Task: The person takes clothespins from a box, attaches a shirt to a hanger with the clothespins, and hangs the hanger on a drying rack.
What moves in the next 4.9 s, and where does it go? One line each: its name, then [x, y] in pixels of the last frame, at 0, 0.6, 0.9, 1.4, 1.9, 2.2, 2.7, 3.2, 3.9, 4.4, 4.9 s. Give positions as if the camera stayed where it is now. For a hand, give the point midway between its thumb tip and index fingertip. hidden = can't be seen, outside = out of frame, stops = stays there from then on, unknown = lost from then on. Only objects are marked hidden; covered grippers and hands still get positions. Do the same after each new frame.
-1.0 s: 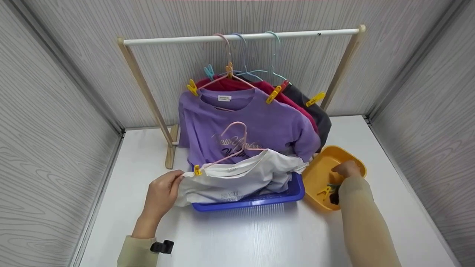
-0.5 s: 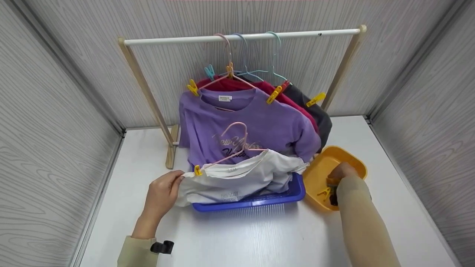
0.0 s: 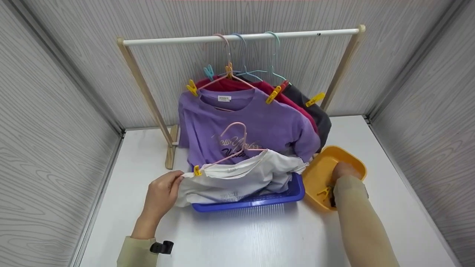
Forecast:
yellow clothespin: hidden hidden hidden [322, 164] [317, 157] [319, 154] [319, 151] [304, 151] [288, 151] [283, 154] [284, 152]
left hand: [180, 172] [183, 173] [184, 172] [180, 170] [175, 168] [174, 168] stops
right hand: [334, 172] [329, 167] [326, 162] [321, 158] [319, 151] [321, 147] [322, 144] [308, 143] [291, 145] [287, 145] [289, 157]

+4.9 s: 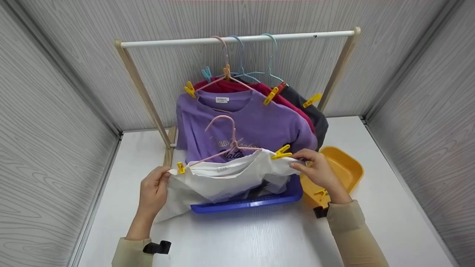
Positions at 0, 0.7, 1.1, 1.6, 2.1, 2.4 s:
white printed T-shirt: [228, 181] [227, 177] [226, 169] [226, 153] [225, 142] hidden
pink clothes hanger: [234, 147] [231, 140] [224, 122] [222, 101] [218, 81] hidden
yellow clothespin: [281, 153] [280, 147] [276, 134] [272, 115] [270, 97] hidden
left hand: [169, 168] [166, 161] [160, 146] [154, 125] [149, 105] unknown
right hand: [287, 158] [289, 154] [286, 142] [282, 124] [280, 108] unknown

